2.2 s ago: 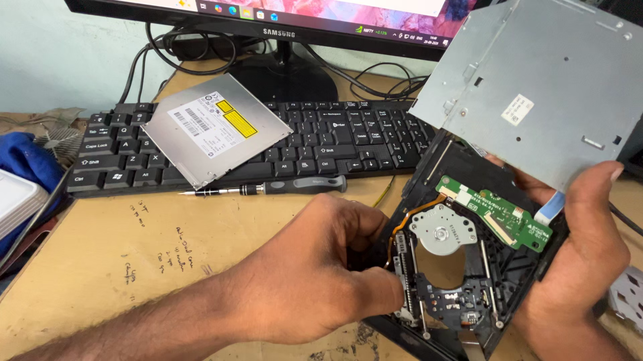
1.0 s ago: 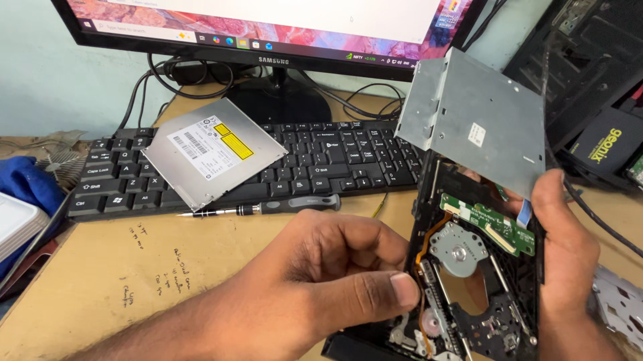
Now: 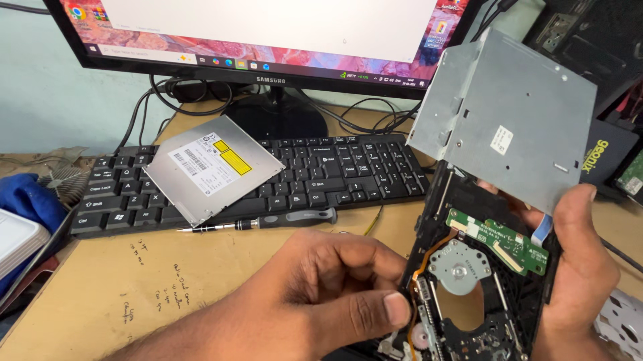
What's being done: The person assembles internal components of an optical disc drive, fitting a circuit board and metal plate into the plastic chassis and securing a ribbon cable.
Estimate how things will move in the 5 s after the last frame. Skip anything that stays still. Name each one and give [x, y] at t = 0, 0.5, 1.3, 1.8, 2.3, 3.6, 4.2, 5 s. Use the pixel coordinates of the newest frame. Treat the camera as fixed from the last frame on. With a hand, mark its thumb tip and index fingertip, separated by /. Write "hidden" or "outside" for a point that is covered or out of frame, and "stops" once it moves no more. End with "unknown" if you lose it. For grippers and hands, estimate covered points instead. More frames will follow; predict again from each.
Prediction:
opened optical disc drive with black tray and metal casing: [492, 206] [494, 204] [489, 205] [477, 205] [478, 196] [595, 303] [521, 189] [499, 202]
orange ribbon cable: hidden hidden hidden outside [461, 357] hidden [422, 334] [501, 352]
left hand: [403, 306]/[410, 314] [389, 288]/[392, 302] [387, 288]/[388, 296] [384, 289]/[396, 298] [375, 268]/[383, 271] outside [373, 261]/[333, 269] [365, 231]/[357, 253]
right hand: [590, 187]/[526, 167] [623, 198]/[537, 168] [622, 206]/[550, 170] [570, 184]/[507, 172] [579, 174]/[491, 163] outside/[589, 238] [635, 181]/[535, 159] [573, 178]/[511, 160]

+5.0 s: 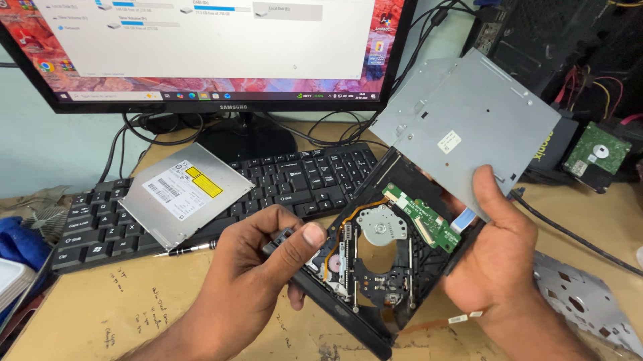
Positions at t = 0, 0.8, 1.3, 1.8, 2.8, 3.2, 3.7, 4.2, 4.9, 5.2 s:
opened optical disc drive with black tray and metal casing: [427, 196] [419, 198] [418, 201] [401, 212] [374, 230] [377, 226] stops
orange ribbon cable: [437, 323] [405, 292] [404, 291] [376, 297] [368, 318] [363, 308] [363, 306] [358, 301] [360, 307] [372, 308]
left hand: [315, 231]/[313, 252] [313, 232]/[308, 258] [320, 249]/[313, 253] [359, 302]/[351, 268] [324, 310]/[371, 268] [381, 344]/[361, 303] [367, 345]/[359, 298] [363, 337]/[360, 283] [377, 348]/[351, 301] [378, 342]/[351, 298]
right hand: [488, 170]/[443, 159] [481, 177]/[440, 161] [481, 176]/[437, 160] [456, 191]/[415, 174] [421, 203]/[378, 203] [430, 197]/[385, 197] [435, 195]/[388, 194] stops

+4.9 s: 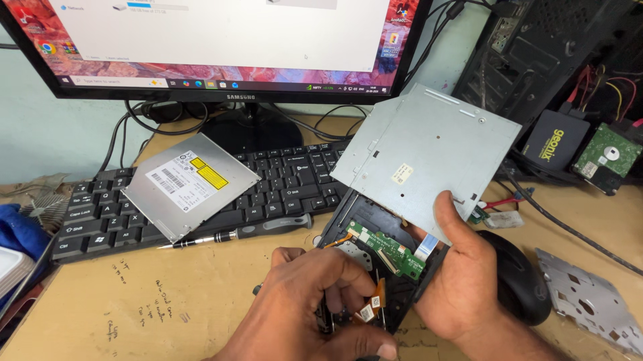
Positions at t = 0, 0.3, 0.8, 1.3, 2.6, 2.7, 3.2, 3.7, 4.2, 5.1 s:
orange ribbon cable: [372, 309] [385, 311] [370, 305] [374, 292] [368, 295] [368, 296] [367, 278] [369, 274] stops
left hand: [390, 353]/[363, 303] [390, 346]/[363, 299] [376, 327]/[365, 293] [362, 311]/[363, 292] [368, 323]/[370, 285] [369, 320]/[371, 284] [363, 311]/[368, 279] [367, 313]/[368, 286] stops
right hand: [450, 194]/[398, 192] [451, 194]/[402, 190] [450, 195]/[402, 192] [450, 196]/[402, 189] [449, 196]/[401, 189] [448, 197]/[401, 189] [442, 197]/[389, 198] [438, 196]/[381, 204] [437, 196]/[376, 210] [437, 196]/[375, 210]

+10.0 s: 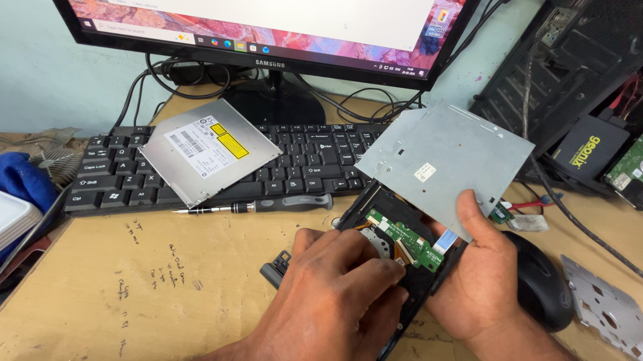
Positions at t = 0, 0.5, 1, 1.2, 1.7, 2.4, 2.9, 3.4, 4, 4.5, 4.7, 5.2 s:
orange ribbon cable: [398, 257] [398, 256] [397, 256] [398, 257] [399, 257] [399, 257] [398, 259] [399, 259] [398, 264] [386, 288] [387, 289] [393, 282]
left hand: [394, 301]/[397, 277] [394, 301]/[397, 275] [394, 301]/[397, 275] [394, 303]/[397, 276] [394, 303]/[396, 277] [394, 303]/[396, 277] [394, 305]/[396, 280] [394, 302]/[396, 281] [397, 306]/[395, 277] [400, 311]/[381, 266] [400, 317]/[380, 268] [400, 307]/[392, 264]
right hand: [471, 190]/[406, 196] [471, 190]/[403, 197] [471, 190]/[404, 199] [471, 190]/[408, 195] [471, 190]/[401, 200] [470, 190]/[400, 201] [470, 191]/[401, 199] [472, 193]/[413, 192] [480, 198]/[417, 194] [492, 201]/[439, 185] [496, 200]/[440, 183] [499, 201]/[435, 183]

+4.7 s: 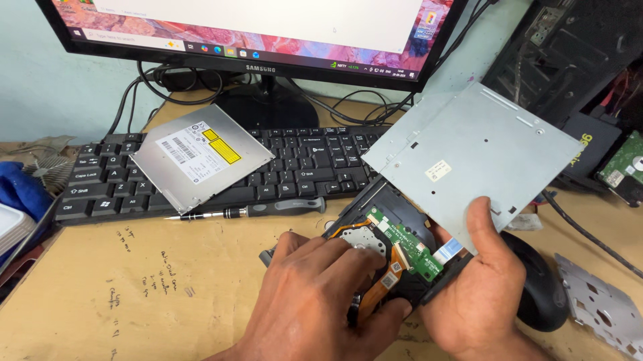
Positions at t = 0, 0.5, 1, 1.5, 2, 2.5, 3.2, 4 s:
opened optical disc drive with black tray and metal casing: [415, 216] [416, 216] [415, 216] [417, 214] [416, 215] [437, 212] [454, 195] [457, 188]
orange ribbon cable: [382, 289] [387, 282] [394, 271] [395, 273] [386, 304] [387, 286] [353, 283] [338, 200]
left hand: [395, 317]/[374, 268] [394, 307]/[386, 264] [384, 287]/[384, 265] [384, 286]/[387, 266] [362, 264]/[376, 240] [396, 313]/[383, 274] [372, 253]/[360, 237] [346, 221]/[332, 207]
right hand: [488, 199]/[434, 183] [491, 200]/[429, 183] [491, 204]/[436, 182] [498, 205]/[416, 192] [491, 195]/[423, 187] [528, 204]/[457, 171] [539, 195]/[485, 158] [464, 208]/[427, 171]

